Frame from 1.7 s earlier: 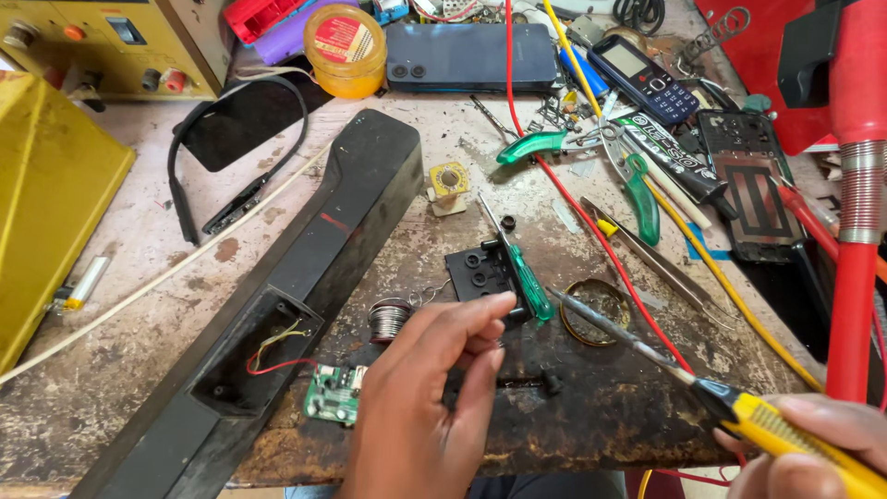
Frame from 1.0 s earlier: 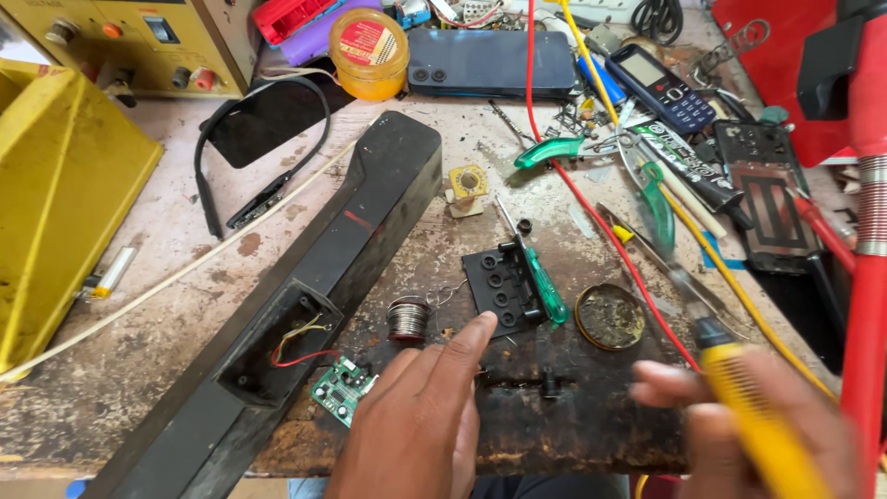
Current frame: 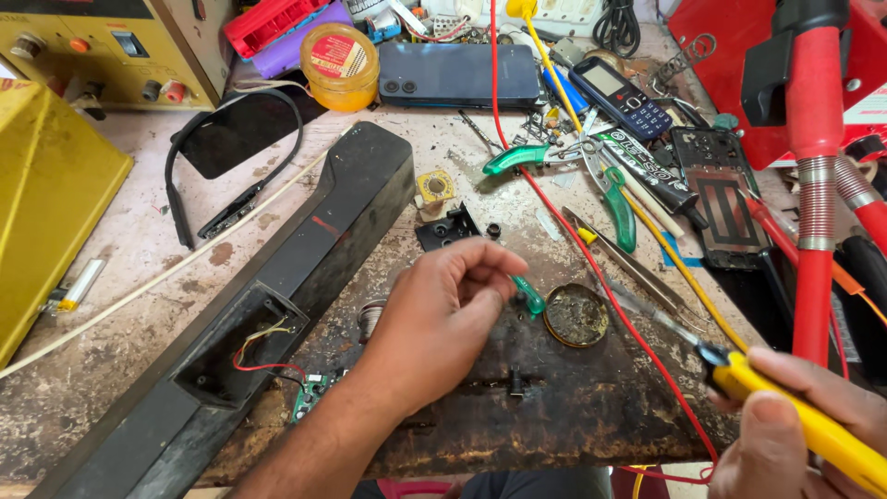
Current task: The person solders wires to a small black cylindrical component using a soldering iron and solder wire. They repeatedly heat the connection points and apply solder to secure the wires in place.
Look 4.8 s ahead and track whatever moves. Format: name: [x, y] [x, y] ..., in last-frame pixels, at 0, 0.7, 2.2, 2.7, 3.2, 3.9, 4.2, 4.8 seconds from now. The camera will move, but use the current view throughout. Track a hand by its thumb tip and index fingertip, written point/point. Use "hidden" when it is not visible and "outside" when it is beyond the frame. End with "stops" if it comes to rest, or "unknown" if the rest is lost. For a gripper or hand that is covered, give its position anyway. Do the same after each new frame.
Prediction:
yellow soldering iron: [748, 384] [636, 297] [588, 277] [557, 262] [803, 411] [766, 378] [728, 401] [701, 382]
small black cylindrical component: hidden [536, 330] [516, 317] [501, 325] [502, 332] stops
left hand: [494, 294]/[515, 279] [507, 317]/[523, 294] [500, 349]/[507, 302] [498, 352]/[500, 304] [496, 354]/[502, 318] [493, 349]/[505, 311] stops
right hand: [795, 405]/[800, 365] [545, 374]/[618, 289] [539, 331]/[571, 268] [518, 319]/[539, 249] [826, 431]/[802, 396] [799, 411]/[785, 391] [765, 403]/[771, 391] [736, 393]/[733, 391]

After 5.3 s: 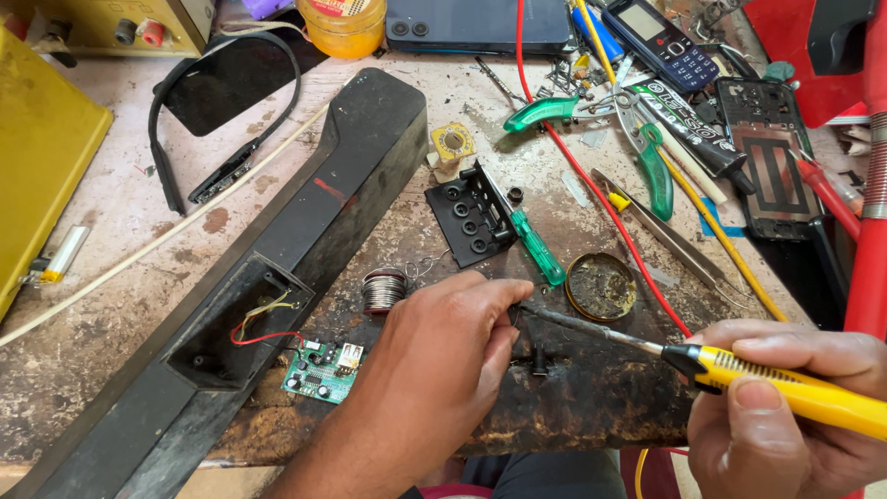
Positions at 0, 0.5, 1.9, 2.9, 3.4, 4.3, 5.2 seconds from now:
yellow soldering iron: [728, 370] [719, 372] [557, 230] [680, 257] [676, 284] [664, 269] [713, 322]
small black cylindrical component: [514, 312] [514, 311] [498, 282] [558, 194] stops
small black cylindrical component: [539, 360] [539, 360] [539, 360] [539, 360] [539, 360] [539, 360] [572, 350]
thin copper wires: hidden hidden hidden [536, 315] [542, 304] [497, 298] [478, 298]
left hand: [514, 335]/[525, 287] [515, 335]/[526, 285] [481, 309]/[465, 239] [509, 280]/[504, 239] [527, 282]/[525, 269] [484, 305]/[481, 297] [564, 365]/[571, 341]
right hand: [769, 383]/[766, 380] [762, 384]/[765, 381] [508, 298]/[525, 235] [581, 322]/[664, 263] [564, 321]/[621, 285] [579, 311]/[643, 248] [587, 375]/[667, 323]

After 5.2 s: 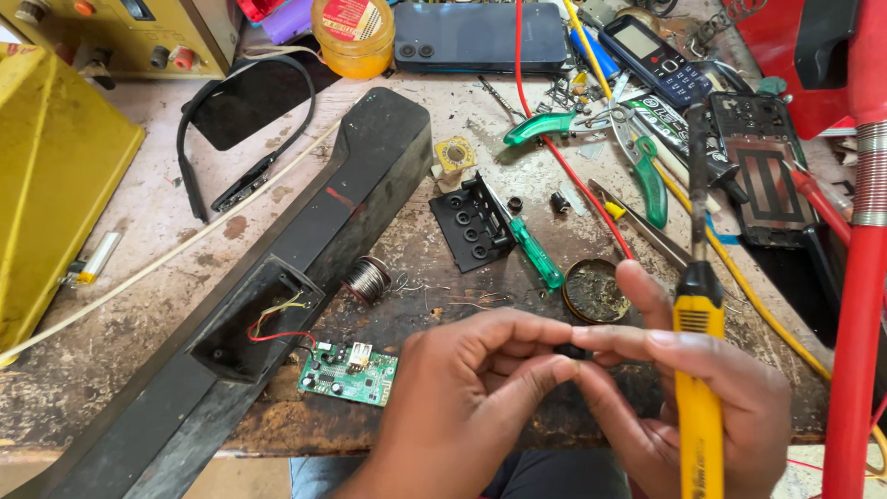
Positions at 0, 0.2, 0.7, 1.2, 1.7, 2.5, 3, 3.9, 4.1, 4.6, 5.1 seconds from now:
yellow soldering iron: [699, 322] [728, 293] [678, 256] [688, 261] [706, 253] [705, 257] [738, 283] [826, 367] [838, 374] [792, 370] [791, 309]
small black cylindrical component: [570, 352] [564, 333] [546, 316] [620, 291] hidden hidden [549, 318] [500, 304] [499, 303] [473, 321] [443, 342]
left hand: [559, 364]/[566, 341] [544, 336]/[554, 320] [556, 327]/[544, 315] [609, 307]/[618, 284] [603, 297]/[638, 273] [614, 307]/[631, 286] [530, 317]/[542, 303] [501, 312]/[500, 285] [496, 311]/[491, 286] [519, 344]/[516, 312] [436, 349]/[423, 320]
right hand: [583, 375]/[655, 323] [598, 361]/[695, 301] [586, 335]/[648, 260] [584, 343]/[662, 264] [585, 337]/[677, 257] [587, 345]/[677, 266] [648, 322]/[737, 259] [866, 380]/[826, 377] [884, 380]/[834, 375] [835, 377]/[799, 369] [831, 292]/[796, 354]

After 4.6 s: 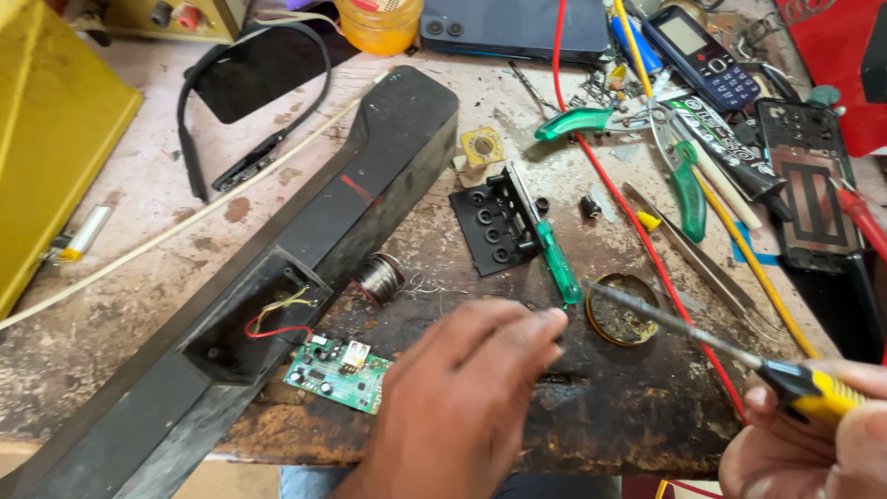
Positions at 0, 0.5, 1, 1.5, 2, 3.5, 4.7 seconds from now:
yellow soldering iron: [826, 398] [837, 335] [800, 308] [660, 335] [641, 339] [788, 421] [734, 417]
small black cylindrical component: [501, 330] [469, 353] [424, 340] [417, 333] [430, 321] hidden [492, 328]
left hand: [549, 358]/[550, 323] [460, 360]/[447, 327] [408, 354]/[393, 324] [410, 343]/[391, 314] [421, 329]/[409, 297] [489, 348]/[490, 307] [487, 334]/[487, 306]
right hand: [876, 410]/[833, 397] [884, 320]/[838, 385] [872, 335]/[815, 296] [685, 350]/[681, 312] [675, 315]/[686, 319] [836, 429]/[811, 410] [776, 422]/[760, 406]

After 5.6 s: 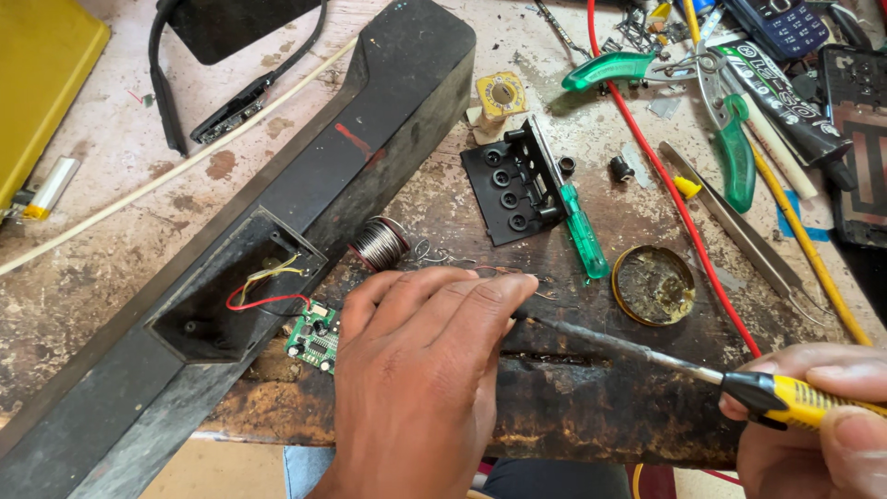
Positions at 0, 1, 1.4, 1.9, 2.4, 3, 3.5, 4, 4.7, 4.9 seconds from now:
yellow soldering iron: [797, 403] [780, 408] [783, 410] [799, 419] [783, 426] [786, 428] [790, 428] [794, 433] [786, 431] [786, 431]
left hand: [496, 328]/[524, 280] [489, 331]/[525, 281] [492, 326]/[524, 279] [496, 328]/[523, 290] [501, 331]/[525, 291] [504, 329]/[524, 292] [509, 331]/[525, 294] [522, 323]/[523, 291] stops
right hand: [856, 408]/[828, 405] [833, 412]/[809, 399] [831, 417]/[809, 398] [856, 437]/[830, 416] [837, 430]/[825, 407] [843, 436]/[827, 419] [840, 441]/[824, 421] [844, 435]/[834, 419] [839, 438]/[825, 421] [836, 435]/[822, 415]

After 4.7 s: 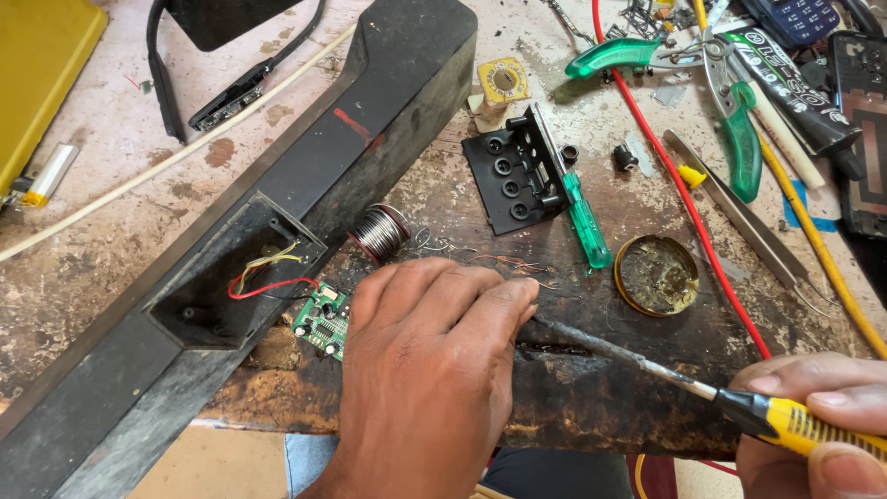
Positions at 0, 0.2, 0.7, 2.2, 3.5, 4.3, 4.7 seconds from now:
yellow soldering iron: [790, 424] [790, 424] [795, 427] outside [842, 431] [843, 430] [851, 431]
left hand: [525, 317]/[527, 285] [526, 317]/[528, 285] [526, 319]/[527, 287] [578, 281]/[566, 265] stops
right hand: [844, 431]/[830, 414] [841, 428]/[827, 408] [848, 428]/[837, 408] outside/[873, 402] [857, 449]/[861, 399] [872, 443]/[863, 404] [859, 415]/[883, 390]

